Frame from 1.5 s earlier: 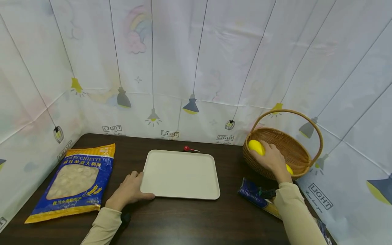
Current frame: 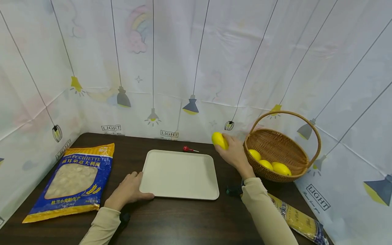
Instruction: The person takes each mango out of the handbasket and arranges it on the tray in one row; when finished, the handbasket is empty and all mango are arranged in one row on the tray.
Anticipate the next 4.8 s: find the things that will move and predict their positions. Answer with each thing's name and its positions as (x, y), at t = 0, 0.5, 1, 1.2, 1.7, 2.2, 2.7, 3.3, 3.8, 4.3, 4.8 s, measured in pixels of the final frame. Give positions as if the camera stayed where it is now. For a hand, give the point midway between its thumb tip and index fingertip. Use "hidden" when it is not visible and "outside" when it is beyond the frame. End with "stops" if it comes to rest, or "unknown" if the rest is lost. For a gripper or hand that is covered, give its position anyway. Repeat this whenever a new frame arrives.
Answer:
yellow mango: (221, 142) (191, 152) (179, 158) (177, 158) (169, 161) (160, 162) (153, 161) stops
right hand: (225, 139) (197, 149) (185, 153) (184, 153) (175, 154) (167, 153) (160, 152) (159, 152) (168, 151) (187, 148) (207, 146)

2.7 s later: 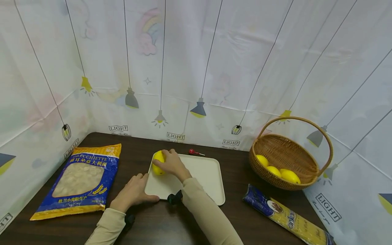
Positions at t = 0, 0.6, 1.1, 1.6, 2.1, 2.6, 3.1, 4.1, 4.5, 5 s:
right hand: (166, 154) (165, 154) (174, 153) (193, 151) (214, 150) (241, 146) (267, 148) (271, 152) (269, 153) (267, 154)

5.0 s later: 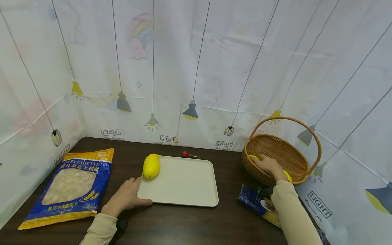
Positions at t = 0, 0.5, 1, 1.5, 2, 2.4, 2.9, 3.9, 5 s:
yellow mango: (253, 160) (253, 160) (253, 160) (254, 160) (254, 157) (257, 155) (257, 149) (237, 144) (197, 153)
right hand: (260, 154) (259, 155) (257, 154) (258, 154) (260, 152) (263, 150) (263, 144) (245, 140) (204, 150)

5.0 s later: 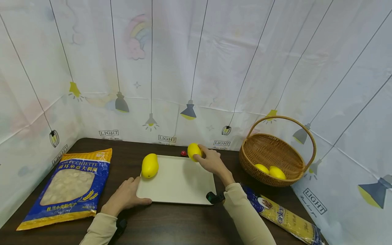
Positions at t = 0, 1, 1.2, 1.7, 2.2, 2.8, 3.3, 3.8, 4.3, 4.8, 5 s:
yellow mango: (195, 152) (170, 165) (169, 165) stops
right hand: (202, 149) (178, 162) (176, 163) (173, 163) (175, 163) (195, 159) (220, 156) (249, 148) (264, 150) (270, 154) (271, 156)

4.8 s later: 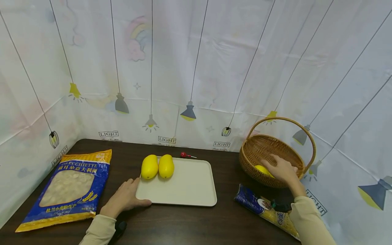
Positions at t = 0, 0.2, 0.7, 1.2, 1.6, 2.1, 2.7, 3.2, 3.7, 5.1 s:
yellow mango: hidden hidden hidden hidden (271, 171) (267, 171) (263, 168) (262, 161) (257, 157) (214, 153)
right hand: (270, 155) (270, 157) (267, 160) (263, 161) (264, 163) (262, 164) (261, 161) (261, 155) (258, 149) (217, 147)

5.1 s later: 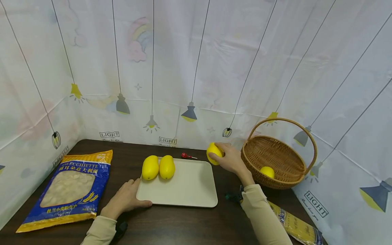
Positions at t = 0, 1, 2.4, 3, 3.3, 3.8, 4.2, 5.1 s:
yellow mango: (214, 154) (193, 165) (182, 169) stops
right hand: (218, 148) (196, 159) (189, 160) (201, 157) (210, 154) (225, 147) (242, 145) (264, 154)

